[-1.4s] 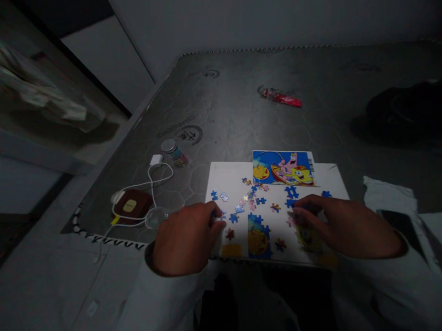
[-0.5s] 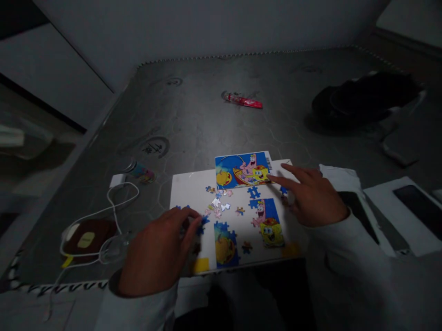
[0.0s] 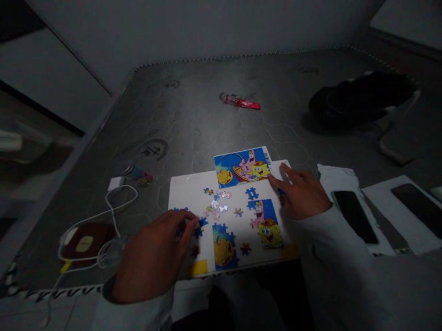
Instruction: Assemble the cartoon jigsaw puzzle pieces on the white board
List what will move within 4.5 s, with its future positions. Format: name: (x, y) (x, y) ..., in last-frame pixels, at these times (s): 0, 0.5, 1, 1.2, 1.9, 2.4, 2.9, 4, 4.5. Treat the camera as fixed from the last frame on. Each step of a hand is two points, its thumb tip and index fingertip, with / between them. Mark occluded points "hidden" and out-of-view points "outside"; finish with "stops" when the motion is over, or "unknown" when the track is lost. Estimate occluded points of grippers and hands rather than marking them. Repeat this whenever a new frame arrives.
blue puzzle piece: (251, 191) (251, 191) (251, 191) (250, 191) (249, 195) (230, 229) (230, 226) (229, 226) hidden
left hand: (194, 222)/(192, 225) (193, 222)/(192, 224) (192, 222)/(191, 223) (190, 222)/(191, 224) (195, 222)/(196, 226) (224, 242)/(217, 239) (223, 239)/(216, 240) (217, 241)/(209, 243) (225, 261)/(226, 227)
right hand: (285, 197)/(268, 176) (286, 195)/(271, 180) (256, 188)/(252, 185) (254, 191)/(250, 189) (256, 193)/(252, 193) (238, 222)/(236, 227) (235, 220)/(237, 224) (238, 218)/(247, 223) (252, 223)/(257, 227)

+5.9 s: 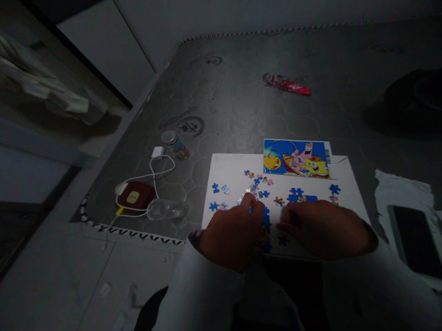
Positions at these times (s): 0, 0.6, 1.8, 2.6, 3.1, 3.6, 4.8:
left hand: (256, 244)/(260, 211) (251, 236)/(255, 208) (243, 212)/(247, 183) (232, 207)/(242, 186) (236, 205)/(235, 196) (236, 201)/(235, 194) (260, 195)/(259, 189)
right hand: (283, 223)/(288, 229) (280, 221)/(287, 229) (278, 212)/(287, 224) (274, 204)/(268, 190) (270, 198)/(268, 196) (270, 198)/(270, 199) (269, 192)/(266, 197)

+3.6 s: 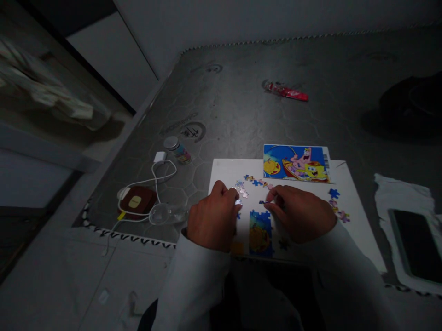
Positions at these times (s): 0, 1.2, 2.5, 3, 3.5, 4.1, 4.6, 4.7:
blue puzzle piece: (264, 203) (266, 194) (261, 194) stops
left hand: (237, 206)/(236, 198) (261, 200)/(259, 194) (254, 198)/(260, 190) (256, 196)/(258, 187) (253, 199)/(257, 187) (251, 199)/(259, 187) stops
right hand: (271, 203)/(271, 203) (269, 197)/(266, 202) (271, 192)/(262, 183) (269, 194)/(263, 187) (269, 195)/(265, 191) (262, 198)/(266, 194) (270, 198)/(266, 200) (272, 196)/(267, 198)

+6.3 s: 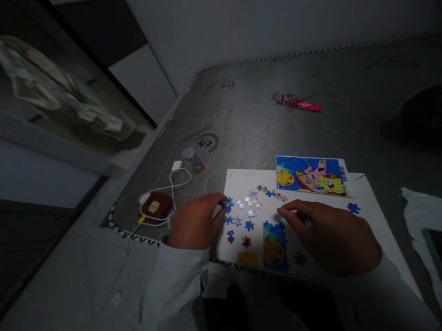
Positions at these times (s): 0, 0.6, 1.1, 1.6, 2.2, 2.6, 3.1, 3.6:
blue puzzle piece: (229, 202) (236, 198) stops
left hand: (220, 209)/(225, 202) (231, 199)/(232, 188) (236, 199)/(235, 195) (233, 197)/(235, 193) (229, 202)/(230, 196) (228, 206)/(230, 200) stops

